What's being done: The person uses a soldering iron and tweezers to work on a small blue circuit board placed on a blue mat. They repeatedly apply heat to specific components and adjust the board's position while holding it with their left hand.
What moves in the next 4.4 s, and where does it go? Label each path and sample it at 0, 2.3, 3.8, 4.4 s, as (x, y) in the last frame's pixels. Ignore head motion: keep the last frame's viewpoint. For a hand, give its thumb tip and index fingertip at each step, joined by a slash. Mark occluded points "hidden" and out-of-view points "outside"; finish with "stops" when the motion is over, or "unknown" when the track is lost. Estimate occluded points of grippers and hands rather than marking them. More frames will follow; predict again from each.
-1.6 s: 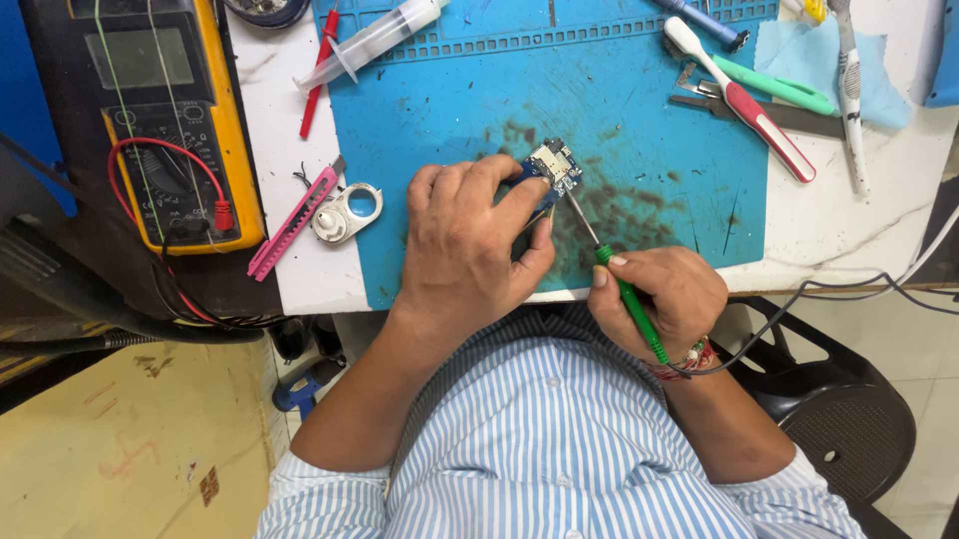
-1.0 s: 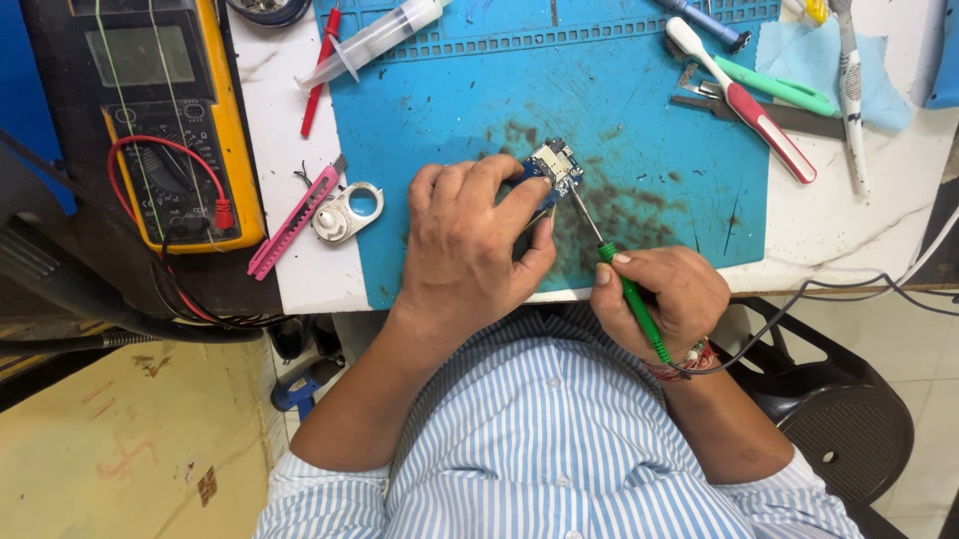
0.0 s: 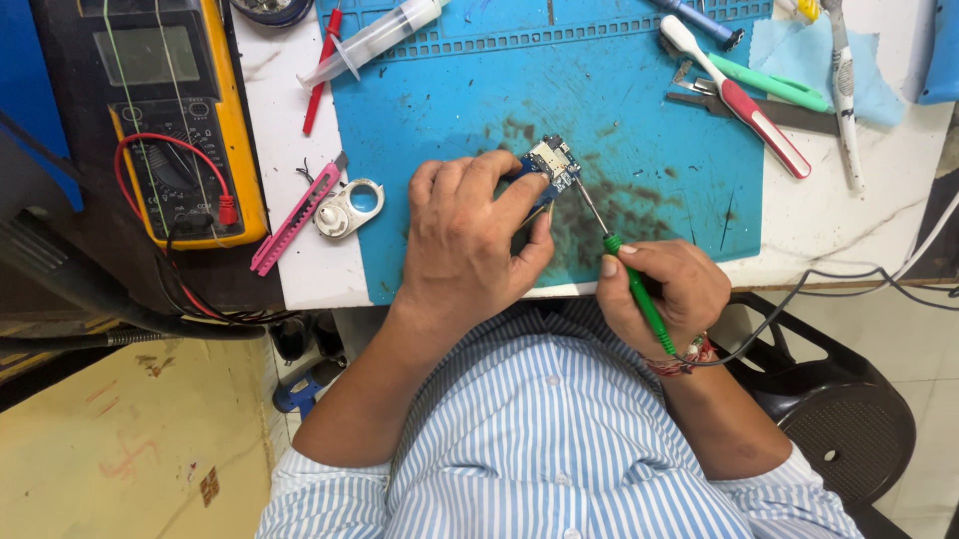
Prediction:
small blue circuit board: (545, 168) (554, 180) (521, 177) (521, 177)
white syringe with green label: (376, 37) (376, 37) (474, 58) (481, 69)
left hand: (545, 222)/(538, 179) (531, 229)/(538, 179) (488, 90)/(471, 50) (496, 89)/(478, 55)
right hand: (612, 257)/(629, 251) (894, 84)/(901, 79) unknown

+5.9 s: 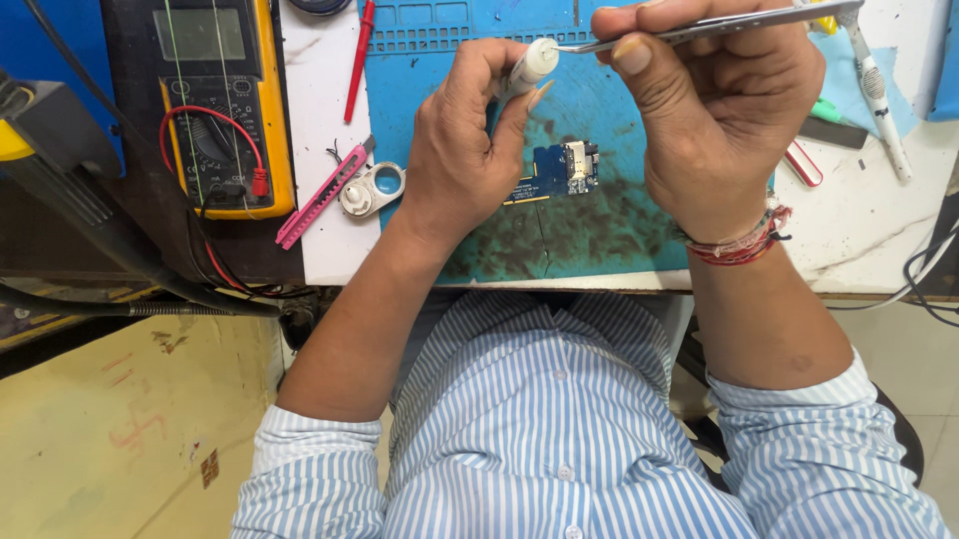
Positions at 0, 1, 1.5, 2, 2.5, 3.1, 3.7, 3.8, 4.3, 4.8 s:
metal tweezers: (710, 27) (644, 222) (648, 228) (643, 227) (648, 229) (650, 229) (638, 233) stops
white syringe with green label: (526, 72) (459, 56) stops
left hand: (541, 91)/(524, 63) (552, 219)/(551, 174) stops
right hand: (628, 44)/(650, 27) (613, 213)/(624, 202) (615, 215)/(625, 208) (615, 214)/(624, 207) (620, 216)/(626, 209) (617, 216)/(626, 212) (606, 220)/(619, 213) (604, 221)/(617, 215) (604, 216)/(615, 209) (600, 216)/(610, 209)

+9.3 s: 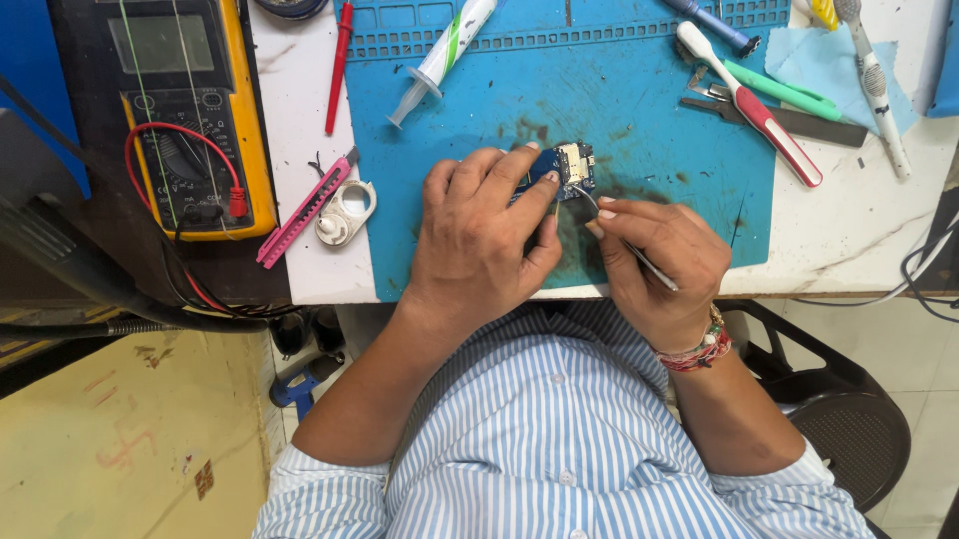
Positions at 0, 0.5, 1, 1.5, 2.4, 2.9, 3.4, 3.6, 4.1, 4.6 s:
green soldering iron: hidden hidden hidden hidden hidden hidden hidden (687, 269) (625, 274) (629, 271)
metal tweezers: (628, 243) (623, 250) (622, 248) (623, 250) (696, 116) stops
right hand: (598, 223)/(608, 214) (597, 225)/(604, 220) (595, 231)/(606, 224) (596, 233)/(606, 227) (703, 189)/(781, 141) unknown

